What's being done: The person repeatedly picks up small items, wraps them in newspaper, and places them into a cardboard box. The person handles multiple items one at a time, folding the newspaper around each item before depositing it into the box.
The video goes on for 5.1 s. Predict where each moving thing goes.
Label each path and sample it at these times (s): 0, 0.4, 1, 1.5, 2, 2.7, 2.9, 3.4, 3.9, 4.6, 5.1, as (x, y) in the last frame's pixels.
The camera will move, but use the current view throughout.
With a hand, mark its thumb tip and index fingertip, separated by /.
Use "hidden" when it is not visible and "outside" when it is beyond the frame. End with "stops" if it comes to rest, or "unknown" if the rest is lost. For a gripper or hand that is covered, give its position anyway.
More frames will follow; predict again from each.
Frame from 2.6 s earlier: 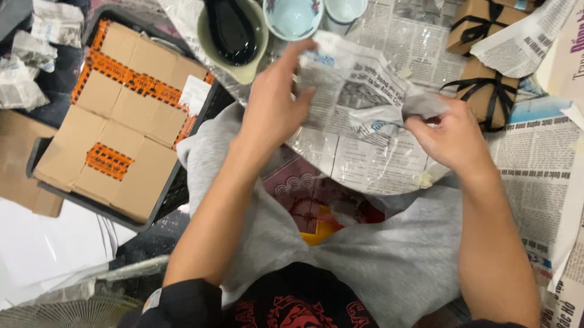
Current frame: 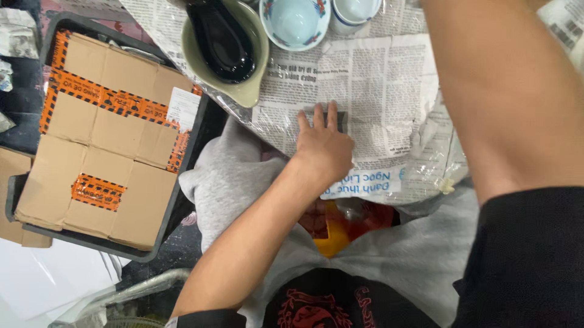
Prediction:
newspaper sheet with blue headline: (370, 114) (378, 121) (388, 123) (393, 126) (392, 128) (395, 131) (396, 131) (414, 136) (404, 137) stops
small clear glass: hidden hidden (370, 183) (369, 172) (376, 168) (378, 171) (380, 168) hidden hidden hidden hidden
left hand: (348, 165)/(342, 150) (352, 169)/(348, 147) (338, 164)/(314, 122) (341, 176)/(339, 124) (331, 171)/(332, 122) (350, 183)/(359, 132) (356, 190)/(367, 133) (379, 167)/(380, 155) (377, 163)/(355, 109) (375, 162)/(373, 145) (378, 164)/(378, 147)

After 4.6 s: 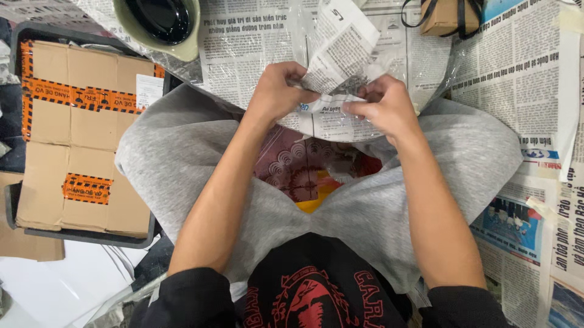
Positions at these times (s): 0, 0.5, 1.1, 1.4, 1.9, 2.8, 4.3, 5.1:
newspaper sheet with blue headline: (339, 62) (336, 65) (345, 65) (341, 62) (340, 54) (360, 69) (373, 71) (380, 64)
left hand: (315, 98)/(310, 82) (317, 97)/(315, 81) (326, 105)/(318, 94) (335, 105)/(331, 88) (332, 93)/(330, 72) (333, 96)/(336, 86) (342, 112)/(343, 80) (342, 112)/(342, 73)
right hand: (345, 108)/(360, 89) (346, 103)/(353, 81) (352, 100)/(364, 72) (352, 90)/(358, 73) (358, 89)/(376, 48) (351, 94)/(358, 70) (360, 88)/(369, 62) (361, 93)/(361, 80)

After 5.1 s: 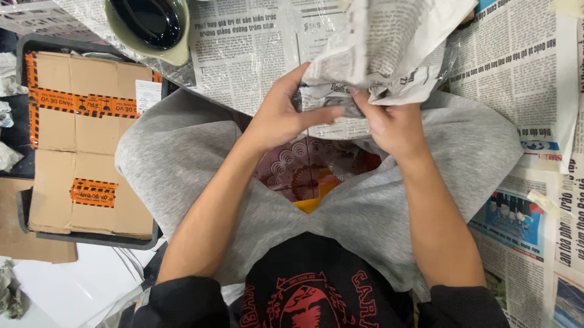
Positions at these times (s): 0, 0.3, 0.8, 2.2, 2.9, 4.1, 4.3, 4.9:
newspaper sheet with blue headline: (374, 62) (364, 70) (328, 76) (333, 81) (334, 91) (330, 97) (329, 97) (298, 86)
left hand: (337, 112)/(336, 73) (324, 105)/(335, 77) (310, 96)/(324, 64) (329, 109)/(334, 86) (332, 109)/(337, 85) (327, 91)/(327, 91) (326, 87)/(326, 91) (324, 70)/(323, 64)
right hand: (356, 92)/(356, 79) (352, 102)/(351, 84) (344, 102)/(346, 60) (346, 99)/(344, 86) (349, 99)/(346, 83) (337, 114)/(337, 82) (335, 113)/(340, 87) (331, 88)/(315, 80)

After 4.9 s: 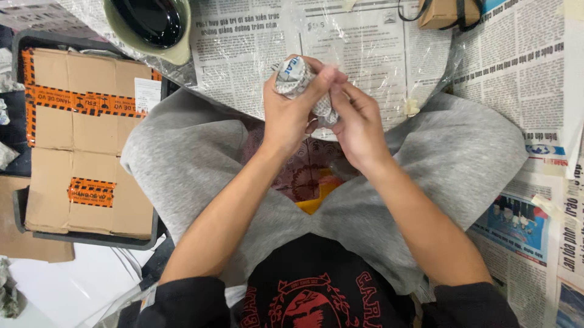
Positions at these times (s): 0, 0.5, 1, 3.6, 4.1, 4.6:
newspaper sheet with blue headline: (303, 88) (320, 85) (310, 52) hidden hidden hidden
left hand: (331, 73)/(330, 67) (354, 84)/(355, 80) (348, 56)/(334, 52) outside outside (131, 224)/(111, 241)
right hand: (337, 91)/(320, 83) (304, 134)/(313, 89) (298, 103)/(306, 72) unknown

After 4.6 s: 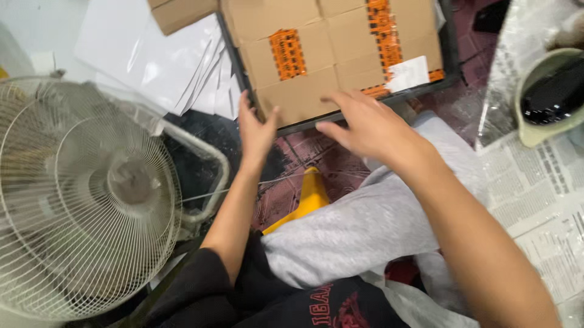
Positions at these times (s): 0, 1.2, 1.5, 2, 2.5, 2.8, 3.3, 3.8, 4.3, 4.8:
flattened cardboard with orange tape: (333, 41) (345, 50) (366, 50) (400, 53) (398, 55) (403, 52) (398, 50) (396, 51) (394, 50) (390, 49)
newspaper sheet with red lettering and photo: hidden hidden hidden hidden hidden hidden (315, 40) (315, 40) (307, 36) (302, 33)
left hand: (277, 109)/(245, 91) (298, 103)/(266, 92) (314, 112)/(292, 88) (326, 108)/(326, 96) (319, 124)/(308, 96) (314, 119)/(309, 101) (311, 110)/(308, 99) (332, 52)/(305, 28) (328, 47)/(315, 38) (332, 27)/(319, 24)
right hand: (323, 128)/(330, 97) (296, 120)/(305, 67) (294, 104)/(330, 53) (330, 91)/(353, 45) (335, 86)/(351, 39) (351, 83)/(352, 36) (374, 71)/(385, 50) (358, 71)/(362, 51) (353, 76)/(363, 58) (351, 76)/(361, 61)

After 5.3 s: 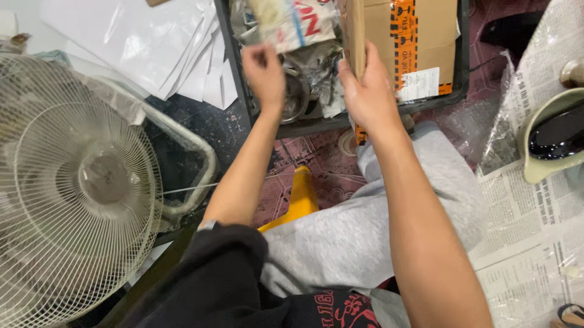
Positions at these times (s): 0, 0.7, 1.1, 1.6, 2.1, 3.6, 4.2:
flattened cardboard with orange tape: (398, 47) (358, 30) stops
newspaper sheet with red lettering and photo: (294, 20) (279, 136) (489, 286) outside outside outside outside
left hand: (270, 44)/(267, 50) (249, 132)/(244, 108) (400, 204)/(433, 189) outside outside outside outside
right hand: (341, 65)/(364, 40) (340, 104)/(344, 88) (477, 279)/(513, 224) outside outside outside outside

